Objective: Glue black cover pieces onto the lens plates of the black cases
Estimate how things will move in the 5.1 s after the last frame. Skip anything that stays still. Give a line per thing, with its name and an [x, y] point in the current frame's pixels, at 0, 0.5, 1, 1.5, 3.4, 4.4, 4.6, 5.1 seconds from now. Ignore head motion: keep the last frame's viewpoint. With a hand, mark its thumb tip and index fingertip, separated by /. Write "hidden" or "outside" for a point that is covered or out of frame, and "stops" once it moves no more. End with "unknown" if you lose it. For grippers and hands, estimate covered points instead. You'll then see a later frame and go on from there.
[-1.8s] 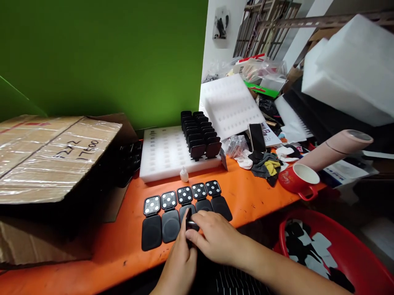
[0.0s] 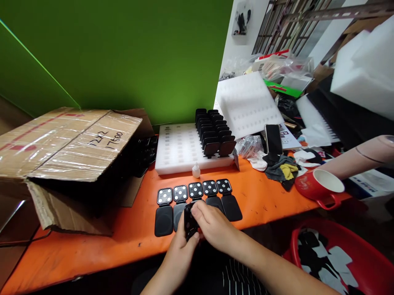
black hinged case with dotted plate: [191, 226] [192, 235] [177, 226] [185, 240] [170, 229] [183, 243] [175, 227] [190, 233]
small thin metal tool: [195, 223] [197, 223] [186, 215] hidden [190, 225] [200, 225] [203, 225] [205, 237]
left hand: [198, 230]/[189, 207] [195, 245]/[197, 220] [181, 228]/[185, 217] [170, 258]/[189, 229] [173, 223]/[170, 220] [188, 239]/[190, 227] [178, 217]/[178, 213] [192, 250]/[199, 235]
right hand: [193, 208]/[193, 218] [188, 221]/[197, 233] [188, 210]/[187, 226] [185, 222]/[192, 237] [188, 216]/[183, 235] [191, 224]/[194, 241] [196, 216]/[192, 232] [193, 221]/[198, 239]

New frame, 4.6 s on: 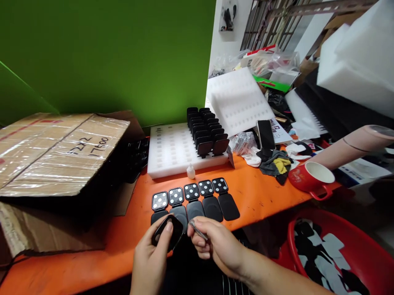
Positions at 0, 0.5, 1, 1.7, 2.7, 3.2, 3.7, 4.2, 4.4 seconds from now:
black hinged case with dotted plate: [171, 235] [186, 240] [188, 231] [240, 196] stops
black hinged case with dotted plate: hidden hidden hidden hidden hidden hidden [133, 219] [189, 245] [190, 243]
small thin metal tool: [199, 231] [201, 243] [219, 227] [252, 194] [259, 186] [260, 187] [261, 188] [204, 199] [200, 197]
left hand: [173, 224]/[173, 219] [188, 259]/[195, 243] [191, 225]/[191, 218] [247, 227]/[242, 199] [220, 221]/[221, 205] [95, 211]/[106, 203] [135, 231]/[151, 232] [156, 244]/[190, 236] [193, 238]/[193, 224]
right hand: [191, 222]/[188, 239] [189, 227]/[195, 245] [218, 221]/[216, 233] [245, 193]/[248, 197] [258, 184]/[252, 183] unknown

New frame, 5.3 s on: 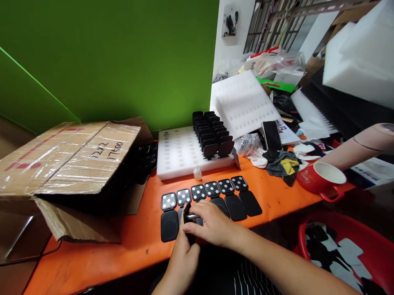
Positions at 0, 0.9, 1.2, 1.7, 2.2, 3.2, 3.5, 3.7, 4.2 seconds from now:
black hinged case with dotted plate: [187, 218] [187, 233] [188, 235] [178, 229] [191, 233] [181, 239] [181, 225] [183, 225] [185, 232]
small thin metal tool: [193, 216] [198, 201] [204, 199] [197, 216] [194, 219] [195, 210] [184, 219] [187, 219] [190, 228]
left hand: [198, 240]/[195, 213] [193, 233]/[190, 219] [194, 236]/[192, 222] [187, 222]/[188, 219] [197, 229]/[195, 215] [178, 215]/[182, 211] [184, 223]/[186, 211] [183, 234]/[184, 211] [186, 240]/[193, 226]
right hand: [182, 228]/[189, 225] [195, 203]/[195, 206] [197, 201]/[198, 207] [195, 217]/[192, 213] [198, 219]/[191, 217] [195, 204]/[194, 218] [183, 221]/[181, 227] [187, 221]/[185, 228] [180, 231]/[188, 237]

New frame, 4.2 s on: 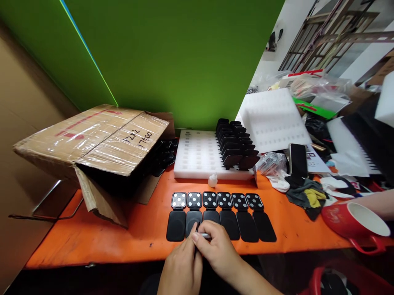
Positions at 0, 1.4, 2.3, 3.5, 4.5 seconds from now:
black hinged case with dotted plate: [196, 238] [193, 232] [196, 253] [159, 219] [162, 215]
small thin metal tool: [204, 235] [197, 245] hidden [203, 230] [214, 230]
left hand: [197, 247]/[205, 234] [203, 252]/[200, 224] [188, 260]/[200, 238] [161, 198]/[157, 185] [155, 169]/[158, 168]
right hand: [194, 235]/[201, 245] [189, 246]/[197, 255] [199, 232]/[201, 247] [203, 215]/[199, 233] [215, 217]/[205, 230]

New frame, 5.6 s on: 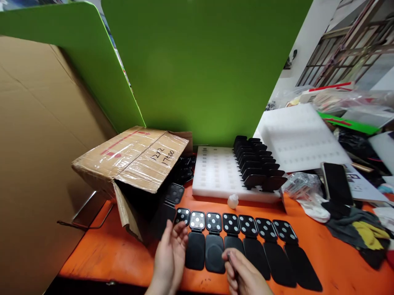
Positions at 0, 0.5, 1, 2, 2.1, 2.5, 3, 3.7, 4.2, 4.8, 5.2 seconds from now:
black hinged case with dotted plate: [166, 213] [226, 289] [223, 267] [224, 260] [221, 257] [221, 262] [216, 264] [221, 260] [218, 263] [221, 261] [221, 271]
small thin metal tool: [231, 260] [246, 249] [228, 258] [228, 273] [226, 262] [226, 257] [223, 262] [224, 259] [225, 265] [224, 268] [231, 250]
left hand: [172, 225]/[178, 225] outside/[233, 273] [229, 288]/[223, 246] [235, 276]/[231, 248] [234, 277]/[228, 243] [231, 288]/[219, 238] [226, 289]/[224, 251] [229, 275]/[225, 244] [225, 280]/[220, 241] [237, 277]/[233, 257] [227, 268]/[224, 247]
right hand: [233, 251]/[222, 262] [230, 248]/[239, 260] [226, 258]/[225, 266] [221, 267]/[226, 276] [222, 264]/[224, 274] [226, 259]/[226, 266] [221, 263]/[220, 270] [214, 266]/[223, 272] [223, 267]/[221, 273] [221, 267]/[226, 282] [231, 248]/[236, 268]

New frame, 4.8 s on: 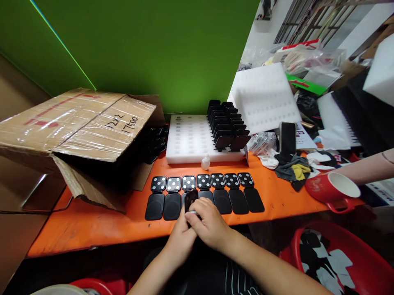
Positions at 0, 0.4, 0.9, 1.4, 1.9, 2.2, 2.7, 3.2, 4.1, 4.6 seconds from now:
black hinged case with dotted plate: [191, 208] [191, 215] [195, 217] [199, 219] [203, 215] [197, 216] [193, 214] [190, 211] [186, 209] [203, 218]
small thin metal tool: [192, 212] [199, 199] hidden hidden hidden [210, 205] [202, 207] [194, 209] [193, 203] hidden
left hand: [202, 216]/[201, 203] [195, 212]/[194, 198] [185, 227]/[198, 207] [193, 225]/[204, 207] [195, 223]/[207, 203] [199, 216]/[204, 206] [191, 218]/[195, 198] [190, 214]/[193, 197] [187, 199]/[188, 197] [200, 223]/[209, 212]
right hand: [188, 212]/[193, 221] [199, 197]/[202, 210] [198, 201]/[198, 214] [203, 201]/[203, 213] [205, 199]/[206, 209] [210, 193]/[210, 209] [195, 208]/[193, 216] [189, 208]/[190, 215] [193, 201]/[191, 218] [207, 200]/[207, 215]

